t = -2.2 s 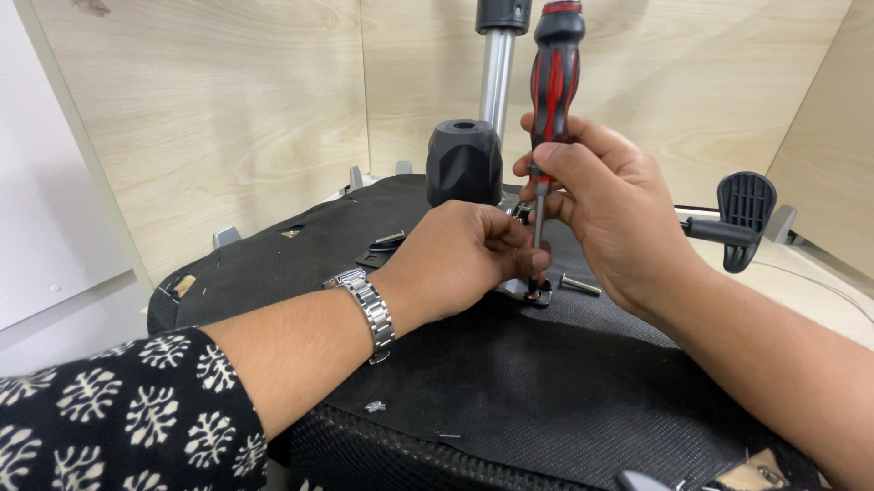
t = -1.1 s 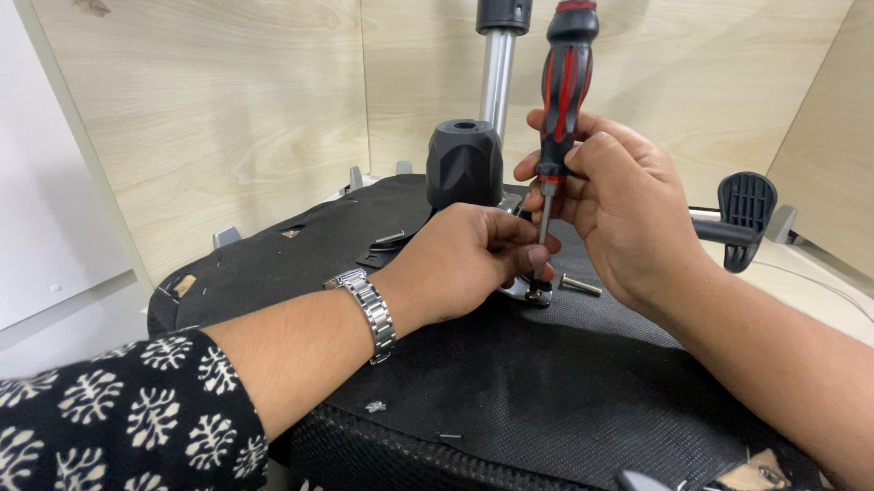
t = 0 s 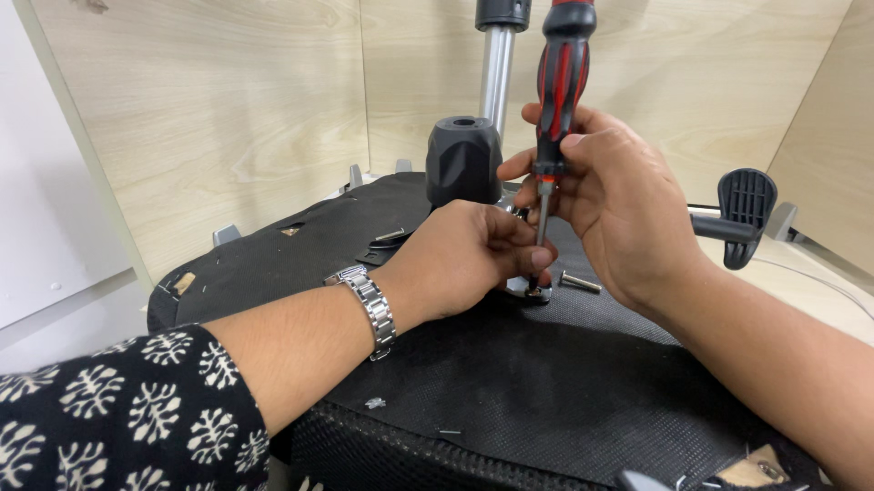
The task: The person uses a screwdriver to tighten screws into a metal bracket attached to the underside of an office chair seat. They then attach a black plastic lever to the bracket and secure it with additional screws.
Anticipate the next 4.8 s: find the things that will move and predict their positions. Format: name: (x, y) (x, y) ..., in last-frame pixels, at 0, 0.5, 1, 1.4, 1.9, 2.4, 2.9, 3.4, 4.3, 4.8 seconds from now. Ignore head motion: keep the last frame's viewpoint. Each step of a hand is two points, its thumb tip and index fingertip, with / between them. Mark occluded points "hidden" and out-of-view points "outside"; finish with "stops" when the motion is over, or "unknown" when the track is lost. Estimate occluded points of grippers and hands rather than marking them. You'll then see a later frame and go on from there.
red and black screwdriver: (553, 136) (551, 137) (554, 139) (559, 138) (544, 138) (578, 141) (579, 137) (539, 137) (538, 136) (556, 137)
left hand: (545, 260)/(540, 260) (553, 265)/(533, 263) (550, 262)/(526, 262) (544, 257)/(544, 259) (554, 270)/(520, 277) (535, 261)/(537, 244) (546, 269)/(533, 257) (551, 268)/(519, 263) (553, 266)/(534, 262) (546, 258)/(541, 250)
right hand: (584, 140)/(531, 114) (515, 165)/(530, 130) (565, 154)/(538, 121) (567, 154)/(527, 126) (521, 163)/(533, 141) (595, 148)/(548, 115) (540, 155)/(541, 119) (534, 148)/(537, 136) (517, 159)/(521, 132) (575, 144)/(540, 118)

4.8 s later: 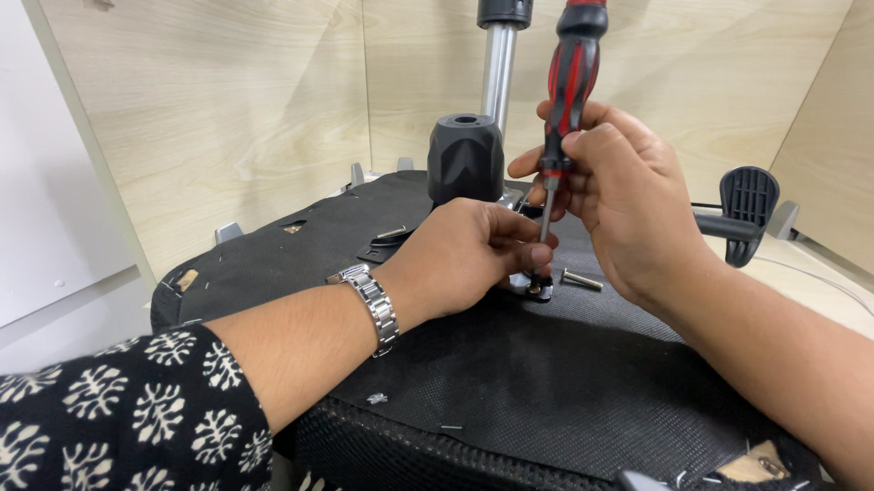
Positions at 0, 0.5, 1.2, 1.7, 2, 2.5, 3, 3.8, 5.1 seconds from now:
left hand: (550, 255)/(544, 247) (554, 263)/(530, 259) (558, 261)/(517, 270) (555, 255)/(541, 257) (563, 261)/(524, 265) (554, 250)/(546, 251) (557, 258)/(529, 254) (551, 252)/(552, 245) (550, 257)/(542, 255)
right hand: (579, 141)/(544, 114) (527, 147)/(525, 115) (546, 146)/(527, 116) (537, 150)/(533, 117) (518, 158)/(520, 133) (587, 141)/(540, 114) (528, 152)/(527, 120) (589, 145)/(540, 112) (563, 148)/(530, 115)

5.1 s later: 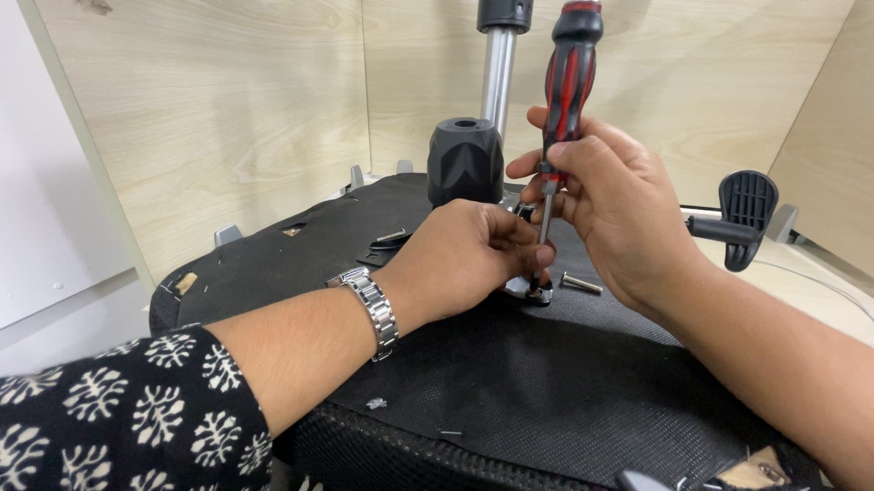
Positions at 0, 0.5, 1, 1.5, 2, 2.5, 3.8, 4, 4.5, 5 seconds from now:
left hand: (550, 259)/(541, 258) (560, 264)/(525, 263) (551, 254)/(550, 251) (563, 268)/(522, 270) (557, 247)/(546, 249) (554, 256)/(534, 254) (560, 263)/(527, 264) (559, 265)/(530, 267) (549, 258)/(538, 264) (562, 266)/(521, 273)
right hand: (563, 151)/(530, 118) (523, 163)/(532, 126) (579, 154)/(540, 122) (522, 158)/(539, 129) (577, 145)/(541, 120) (530, 152)/(543, 123) (537, 152)/(545, 126) (570, 154)/(547, 117) (557, 142)/(543, 106) (520, 161)/(531, 130)

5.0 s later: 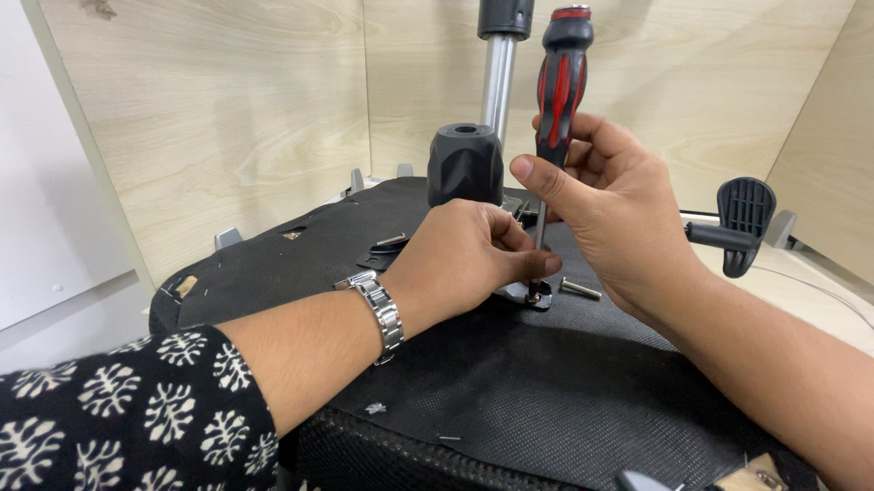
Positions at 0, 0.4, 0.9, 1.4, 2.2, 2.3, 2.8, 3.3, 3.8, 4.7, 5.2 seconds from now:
left hand: (563, 270)/(522, 277) (560, 273)/(515, 277) (554, 258)/(542, 266) (566, 269)/(523, 274) (556, 260)/(536, 269) (557, 262)/(530, 270) (555, 268)/(512, 282) (554, 260)/(537, 268) (564, 269)/(518, 279) (562, 271)/(529, 272) (550, 263)/(547, 266)
right hand: (521, 166)/(533, 134) (558, 154)/(534, 128) (563, 143)/(532, 130) (534, 156)/(545, 123) (531, 158)/(527, 124) (525, 164)/(527, 128) (546, 160)/(544, 116) (531, 157)/(531, 135) (546, 158)/(548, 116) (534, 157)/(536, 130) (584, 146)/(539, 115)

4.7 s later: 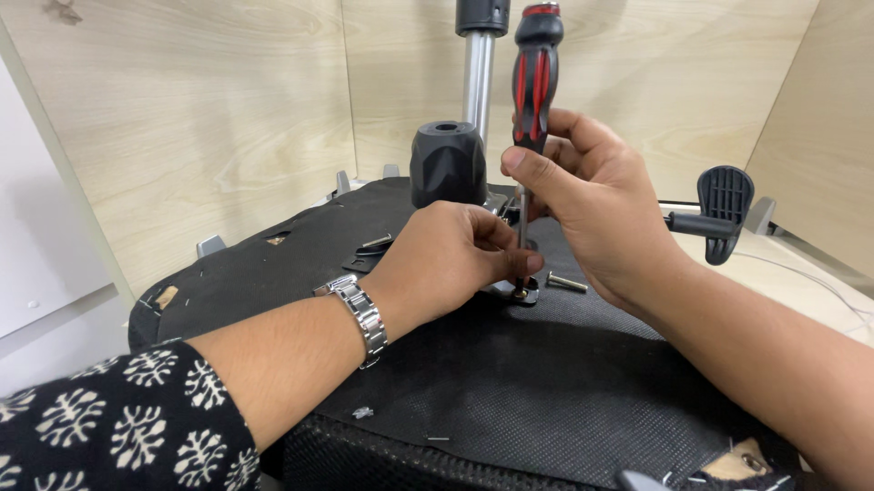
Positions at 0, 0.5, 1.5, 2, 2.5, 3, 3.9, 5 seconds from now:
left hand: (543, 267)/(511, 269) (531, 259)/(529, 262) (543, 257)/(527, 263) (545, 267)/(513, 270) (549, 279)/(505, 275) (538, 271)/(529, 262) (541, 266)/(511, 257) (535, 271)/(508, 267)
right hand: (509, 154)/(512, 126) (559, 141)/(514, 111) (564, 138)/(522, 121) (504, 167)/(507, 136) (534, 162)/(513, 127) (531, 156)/(515, 132) (518, 150)/(537, 111) (524, 150)/(525, 119)

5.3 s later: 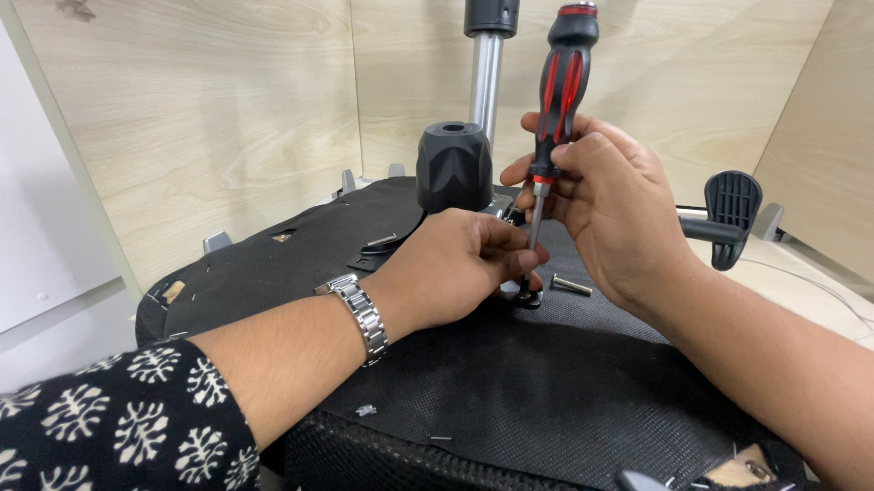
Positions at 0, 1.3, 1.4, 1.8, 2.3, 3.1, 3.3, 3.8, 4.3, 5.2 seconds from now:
left hand: (538, 261)/(539, 261) (540, 260)/(538, 262) (537, 263)/(531, 268) (544, 264)/(523, 256) (548, 281)/(512, 271) (537, 271)/(520, 261) (539, 272)/(514, 269) (538, 286)/(536, 262) stops
right hand: (571, 150)/(529, 124) (561, 147)/(526, 117) (559, 145)/(534, 121) (515, 163)/(524, 128) (556, 155)/(528, 129) (512, 163)/(523, 130) (519, 159)/(532, 121) (556, 152)/(526, 126) (527, 153)/(539, 122) (551, 147)/(530, 130)

